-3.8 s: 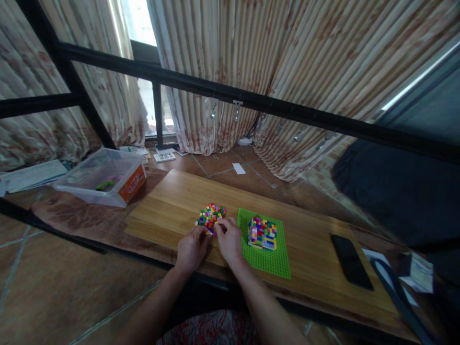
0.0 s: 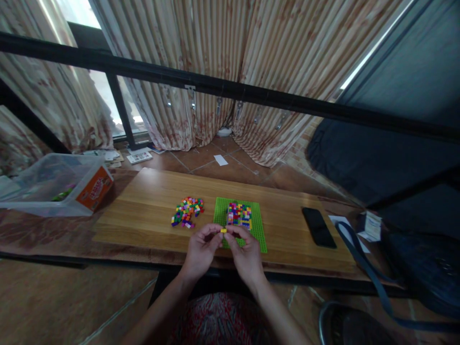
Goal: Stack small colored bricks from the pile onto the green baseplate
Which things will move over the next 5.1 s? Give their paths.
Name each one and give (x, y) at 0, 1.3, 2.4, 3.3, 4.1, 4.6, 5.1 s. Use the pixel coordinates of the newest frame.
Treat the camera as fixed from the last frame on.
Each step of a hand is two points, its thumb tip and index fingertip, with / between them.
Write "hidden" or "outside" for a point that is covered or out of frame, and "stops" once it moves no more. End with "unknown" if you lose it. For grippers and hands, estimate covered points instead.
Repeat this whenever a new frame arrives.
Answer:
small yellow brick: (224, 231) (238, 217) hidden hidden hidden hidden hidden
small red brick: hidden hidden hidden hidden (199, 222) (235, 210) (236, 209)
left hand: (224, 234)/(223, 232) (236, 231)/(238, 216) (236, 231)/(237, 216) (179, 238)/(183, 235) (200, 222)/(203, 225) (233, 212)/(237, 215) (235, 212)/(238, 216)
right hand: (227, 233)/(223, 231) (241, 214)/(243, 210) (242, 213)/(242, 211) (272, 233)/(271, 231) (269, 235)/(265, 233) stops

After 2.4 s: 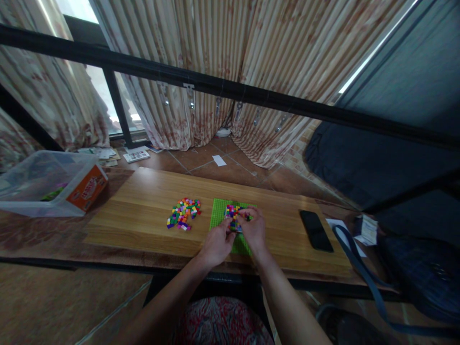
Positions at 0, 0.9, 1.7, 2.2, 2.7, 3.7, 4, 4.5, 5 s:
small red brick: hidden hidden (195, 224) (233, 212) (234, 212) hidden hidden hidden hidden
left hand: (233, 234)/(234, 219) (175, 240)/(179, 237) (196, 225)/(199, 227) (230, 214)/(235, 217) (233, 214)/(235, 219) (231, 216)/(234, 215) (229, 219)/(234, 219) stops
right hand: (240, 215)/(239, 214) (269, 236)/(268, 234) (266, 238)/(263, 236) stops

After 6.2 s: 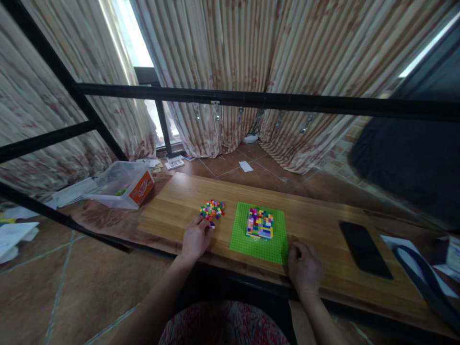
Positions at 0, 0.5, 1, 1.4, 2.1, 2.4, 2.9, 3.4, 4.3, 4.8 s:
left hand: (211, 227)/(211, 229) (214, 227)/(216, 229) (210, 224)/(213, 224) (216, 217)/(218, 218) (216, 214)/(216, 212) (216, 214)/(216, 211) (216, 215)/(216, 214) (214, 218)/(215, 218) (216, 219)/(215, 221) (216, 210)/(218, 218)

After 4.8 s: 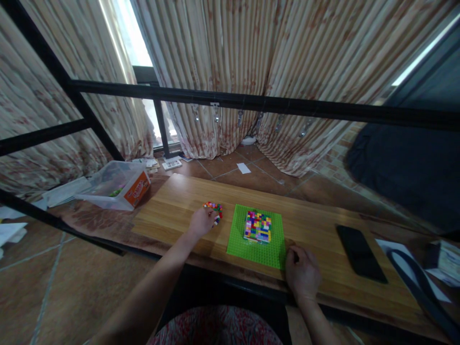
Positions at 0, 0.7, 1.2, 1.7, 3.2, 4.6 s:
small green brick: hidden (212, 216) (243, 222) (251, 219) hidden hidden
left hand: (214, 213)/(215, 221) (217, 216)/(216, 215) (241, 223)/(244, 224) (249, 222)/(251, 223) (250, 227)/(253, 228) (210, 227)/(210, 223)

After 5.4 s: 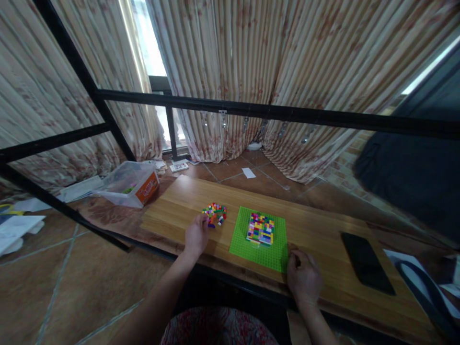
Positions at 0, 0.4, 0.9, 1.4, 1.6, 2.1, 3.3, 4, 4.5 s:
small pink brick: (206, 218) (223, 222) (252, 220) (252, 220) (252, 220) (251, 220) hidden hidden hidden
left hand: (206, 221)/(209, 220) (222, 223)/(226, 222) (251, 223)/(257, 222) (251, 222)/(256, 218) (251, 222)/(254, 218) (250, 220)/(252, 219) (213, 224)/(215, 222) (220, 223)/(224, 217) (249, 225)/(253, 218)

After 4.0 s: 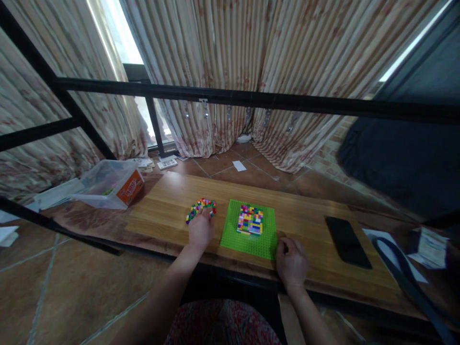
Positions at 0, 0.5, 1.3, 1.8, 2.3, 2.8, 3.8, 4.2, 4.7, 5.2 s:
left hand: (210, 218)/(213, 212) (239, 217)/(242, 210) (239, 217)/(246, 211) (241, 214)/(243, 212) (241, 214)/(244, 213) (225, 216)/(229, 216) (210, 213)/(211, 215) (209, 211)/(212, 212) stops

